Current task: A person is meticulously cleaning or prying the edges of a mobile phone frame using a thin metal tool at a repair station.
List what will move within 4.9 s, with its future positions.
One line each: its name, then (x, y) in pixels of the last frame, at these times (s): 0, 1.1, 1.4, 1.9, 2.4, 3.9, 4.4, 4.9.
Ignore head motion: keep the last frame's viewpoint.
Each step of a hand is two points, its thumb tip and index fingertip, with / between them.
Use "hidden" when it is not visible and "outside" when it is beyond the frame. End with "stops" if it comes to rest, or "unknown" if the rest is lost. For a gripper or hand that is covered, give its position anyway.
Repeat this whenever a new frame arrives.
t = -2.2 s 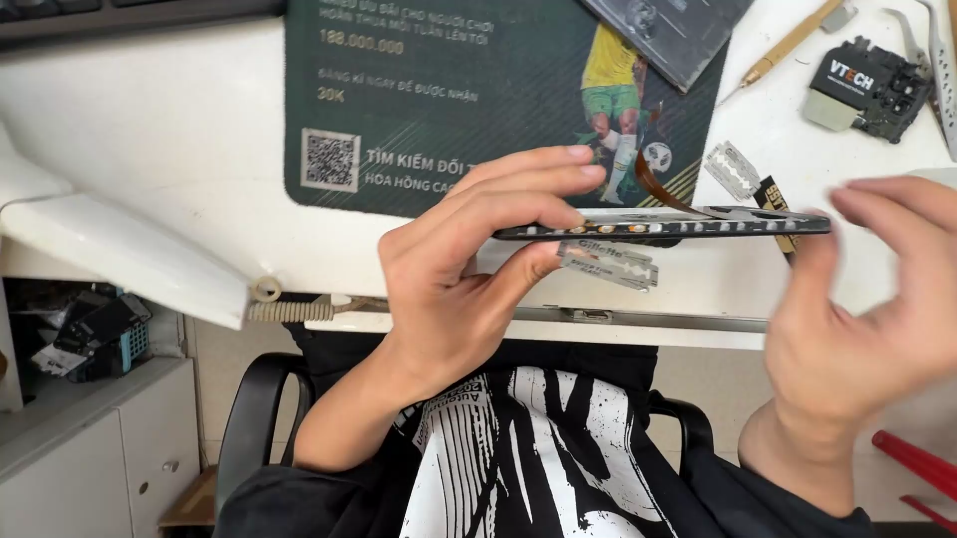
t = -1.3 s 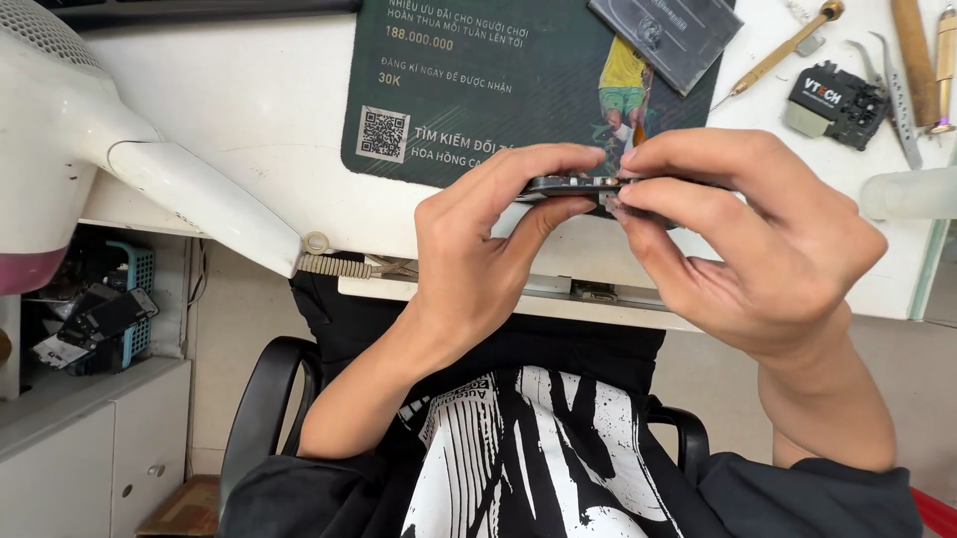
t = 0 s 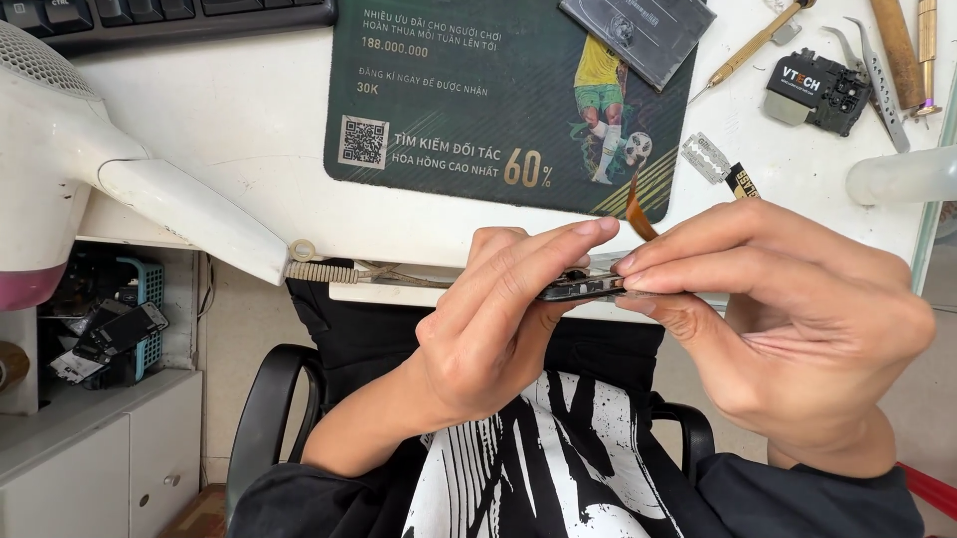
black smartphone with orange flex cable: (658, 279) (648, 265) (636, 193) (623, 183) (613, 176) (601, 167) stops
Gillette razor blade: hidden hidden hidden (584, 205) (572, 202) (569, 199) (563, 194) (561, 192)
left hand: (563, 290)/(586, 234) (623, 306)/(583, 216) (587, 206)/(567, 157) (570, 202)/(558, 163) (509, 186)/(543, 140) (487, 189)/(501, 150) stops
right hand: (631, 277)/(639, 277) (614, 263)/(631, 255) (600, 189)/(612, 189) (609, 203)/(595, 188) (593, 184)/(588, 182) (588, 188)/(583, 179) (580, 193)/(577, 174) (574, 168)/(579, 170)

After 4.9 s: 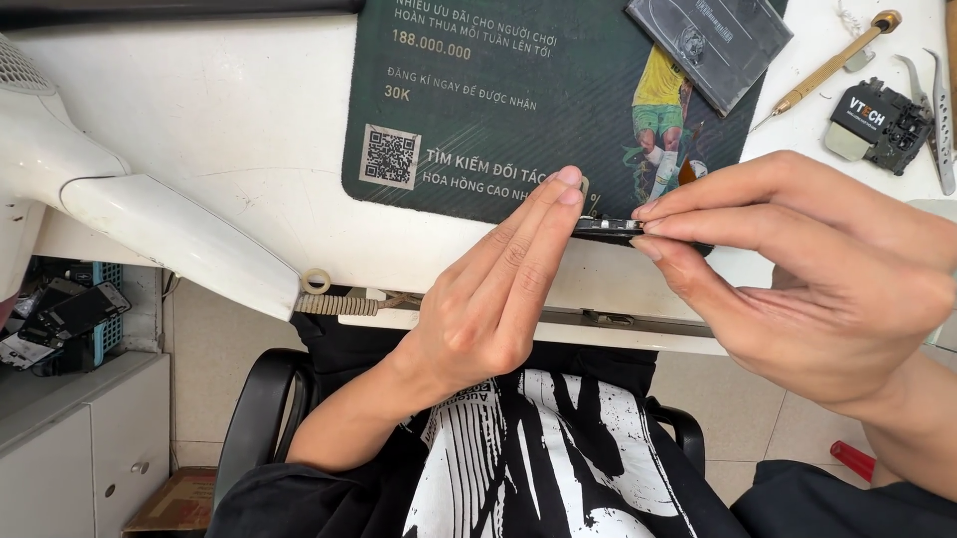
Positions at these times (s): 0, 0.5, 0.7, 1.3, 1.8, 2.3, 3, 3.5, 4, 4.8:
Gillette razor blade: (631, 241) (630, 239) (629, 238) (629, 238) (627, 239) (627, 239) (628, 260) (617, 267) (614, 257) hidden
left hand: (546, 236)/(570, 199) (545, 236)/(572, 199) (542, 243)/(571, 202) (548, 236)/(572, 199) (548, 236)/(572, 204) (548, 242)/(572, 204) (548, 243)/(576, 202) (549, 246)/(574, 204) (549, 250)/(573, 208) (546, 255)/(572, 208)
right hand: (648, 215)/(657, 220) (637, 217)/(656, 223) (639, 219)/(658, 225) (637, 217)/(656, 223) (639, 215)/(657, 225) (635, 217)/(656, 223) (648, 241)/(649, 247) (638, 242)/(632, 255) (628, 241)/(631, 239) (612, 228)/(634, 230)

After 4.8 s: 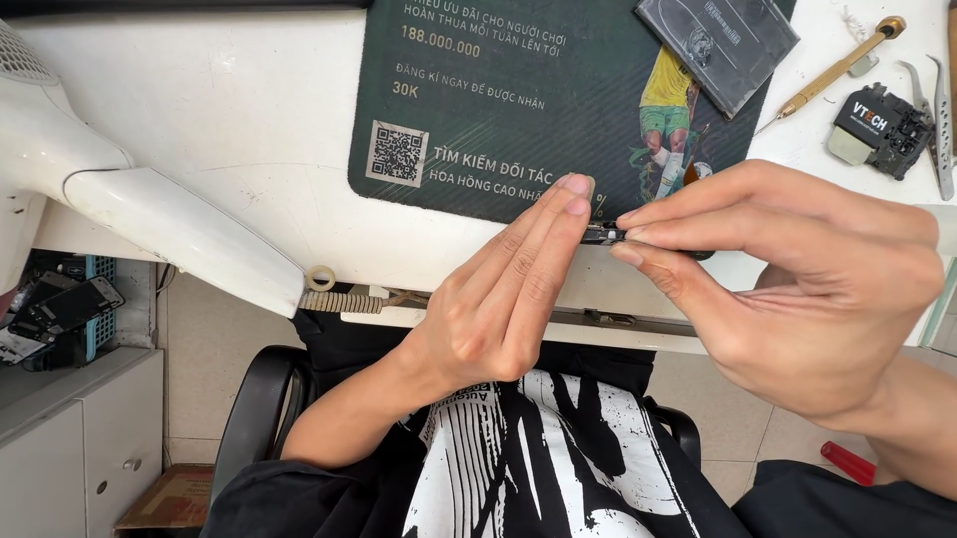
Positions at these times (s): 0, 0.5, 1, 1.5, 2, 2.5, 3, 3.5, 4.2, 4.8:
black smartphone with orange flex cable: (695, 241) (689, 243) (695, 245) (692, 230) (696, 216) (716, 217) (717, 225) (712, 224) (725, 218) (710, 222)
black plastic pry strip with gold lettering: (811, 226) (811, 226) (811, 226) (811, 226) (811, 226) (811, 226) (811, 226) (826, 222) (846, 215) (801, 348)
worn silver razor blade: (767, 188) (767, 188) (767, 188) (767, 188) (767, 188) (767, 188) (767, 188) (803, 201) (818, 141) (818, 141)
left hand: (554, 254)/(581, 207) (556, 255)/(578, 213) (556, 259)/(585, 211) (556, 241)/(587, 190) (616, 237)/(624, 198) (617, 218)/(623, 195) (614, 232)/(622, 207) (608, 233)/(617, 207) stops
right hand: (619, 227)/(642, 230) (619, 227)/(642, 230) (623, 225)/(641, 236) (636, 202)/(673, 179) (647, 208)/(711, 139) (838, 261)/(879, 231) (800, 208)/(807, 192) (808, 226)/(820, 224) (764, 290)/(815, 248) (798, 404)/(789, 344)

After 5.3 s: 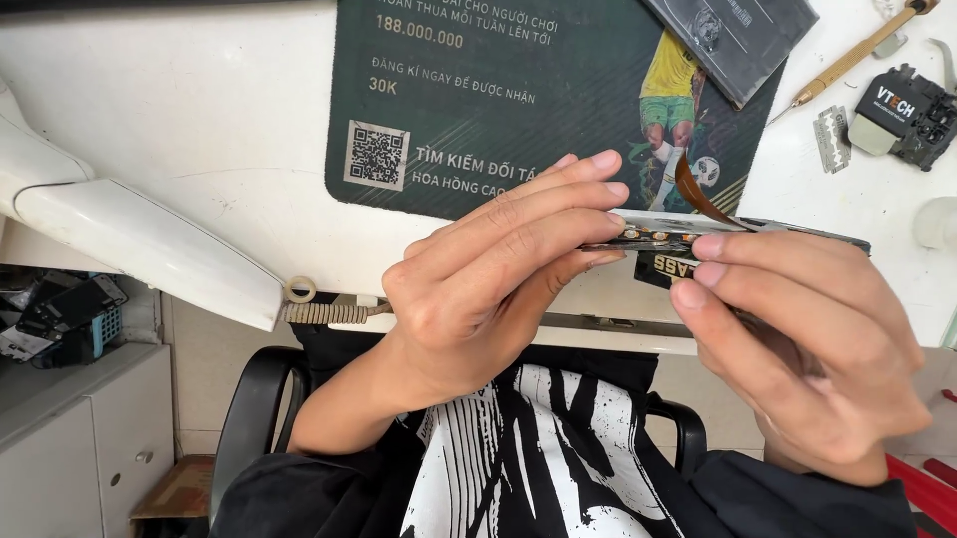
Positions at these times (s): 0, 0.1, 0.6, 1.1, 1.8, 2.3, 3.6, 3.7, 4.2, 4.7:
black smartphone with orange flex cable: (703, 235) (703, 234) (702, 235) (702, 232) (693, 234) (700, 232) (611, 420) (579, 402) (571, 381) (565, 406)
black plastic pry strip with gold lettering: (695, 279) (693, 279) (693, 274) (691, 270) (709, 251) (731, 259) (713, 364) (699, 375) (694, 394) (687, 398)
left hand: (610, 247)/(617, 217) (609, 247)/(617, 217) (610, 247)/(619, 218) (606, 245)/(619, 216) (591, 234)/(614, 206) (600, 241)/(620, 210) (533, 537)/(622, 314) (463, 435)/(605, 345) (460, 344)/(612, 326) (473, 338)/(636, 321)
right hand: (691, 266)/(685, 292) (690, 267)/(685, 292) (689, 259)/(686, 282) (700, 256)/(672, 274) (695, 244)/(676, 243) (685, 253)/(749, 196) (653, 400)/(692, 327) (647, 410)/(685, 351) (675, 383)/(682, 369) (671, 385)/(657, 407)

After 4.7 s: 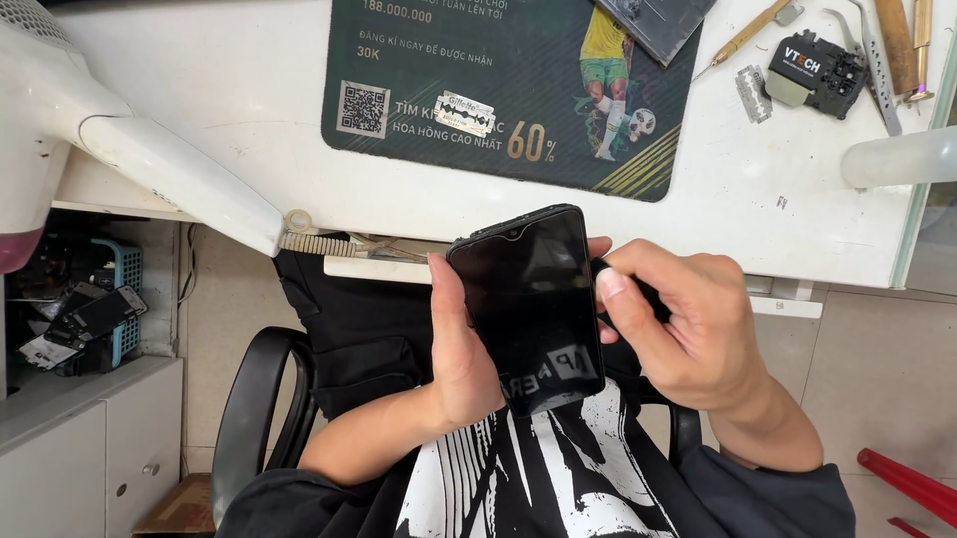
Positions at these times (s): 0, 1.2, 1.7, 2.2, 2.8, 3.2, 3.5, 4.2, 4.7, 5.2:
black smartphone with orange flex cable: (529, 308) (519, 309) (516, 298) (501, 301) (511, 292) (503, 284) (500, 288) (488, 295) (557, 212) (638, 132)
black plastic pry strip with gold lettering: (634, 291) (627, 326) (631, 334) (635, 361) (639, 321) (627, 321) (620, 321) (589, 339) (647, 254) (714, 157)
left hand: (446, 243)/(590, 235) (437, 198)/(576, 244) (436, 198)/(573, 238) (384, 252)/(433, 277) (387, 246)/(509, 222) (398, 208)/(558, 244) (396, 196)/(552, 238) (364, 233)/(535, 273) (416, 190)/(485, 116) (583, 117)/(565, 62)
right hand: (615, 273)/(609, 304) (593, 326)/(623, 350) (601, 332)/(603, 352) (596, 337)/(600, 328) (596, 320)/(599, 311) (600, 307)/(604, 319) (595, 326)/(599, 337) (605, 348)/(608, 349) (685, 230)/(666, 208) (681, 140)/(691, 133)

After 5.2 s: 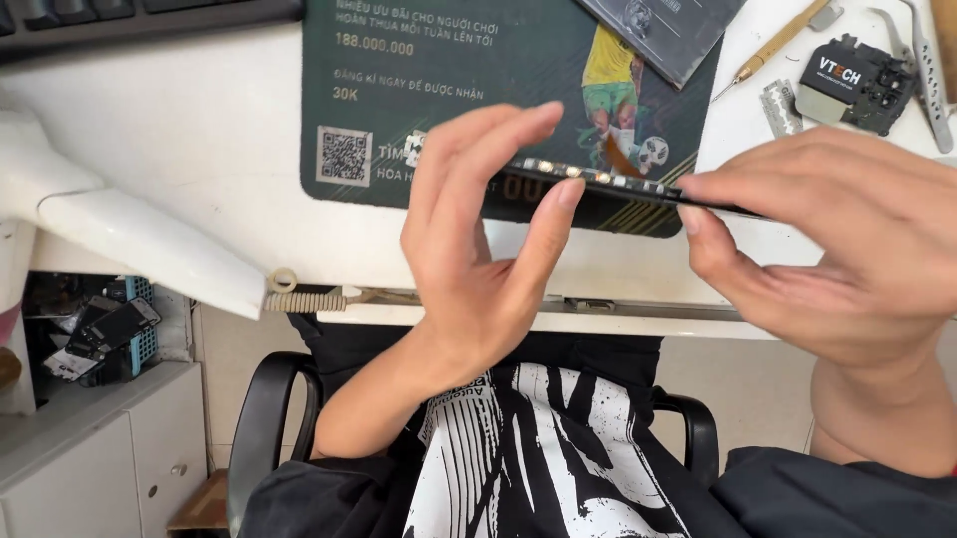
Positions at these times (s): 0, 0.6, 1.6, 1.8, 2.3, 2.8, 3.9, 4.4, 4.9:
black smartphone with orange flex cable: (636, 185) (628, 165) (633, 174) (637, 167) (634, 167) (628, 172) (627, 178) (618, 181) (607, 179)
black plastic pry strip with gold lettering: (725, 208) (763, 186) (789, 190) (767, 198) (697, 213) (722, 269) (662, 228) hidden hidden
left hand: (569, 176)/(545, 116) (525, 174)/(569, 171) (575, 181)/(526, 95) (577, 169)/(540, 89) (563, 177)/(546, 108) (554, 182)/(541, 110) (564, 188)/(547, 111) (557, 189)/(536, 113) (558, 186)/(530, 112)
right hand: (687, 185)/(698, 178) (690, 171)/(713, 162) (701, 180)/(781, 150) (716, 178)/(766, 184) (738, 233)/(713, 200) (744, 315)/(756, 280) (650, 205)/(632, 214) unknown

